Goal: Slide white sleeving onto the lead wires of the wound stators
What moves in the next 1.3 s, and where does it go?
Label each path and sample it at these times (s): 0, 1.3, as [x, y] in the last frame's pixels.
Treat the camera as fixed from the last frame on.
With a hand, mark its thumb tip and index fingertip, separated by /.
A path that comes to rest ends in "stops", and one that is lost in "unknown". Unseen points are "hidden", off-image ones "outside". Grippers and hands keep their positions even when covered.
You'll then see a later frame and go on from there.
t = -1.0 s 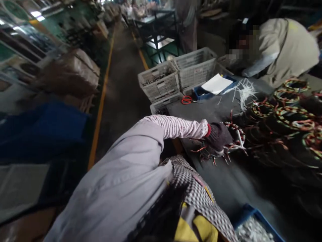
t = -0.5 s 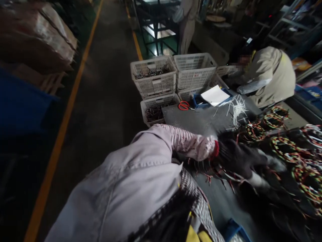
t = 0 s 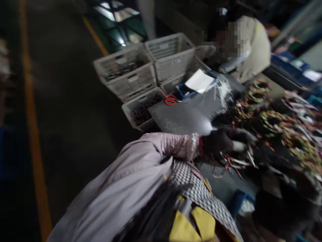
wound stator with white-sleeved leads: [235, 152] [254, 166]
left hand: [247, 151]/[250, 144] [280, 164]/[267, 152]

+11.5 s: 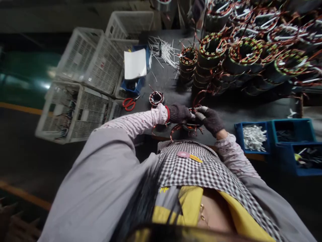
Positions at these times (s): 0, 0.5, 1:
left hand: [184, 118]/[188, 116] [185, 126]/[190, 123] [201, 121]/[200, 115]

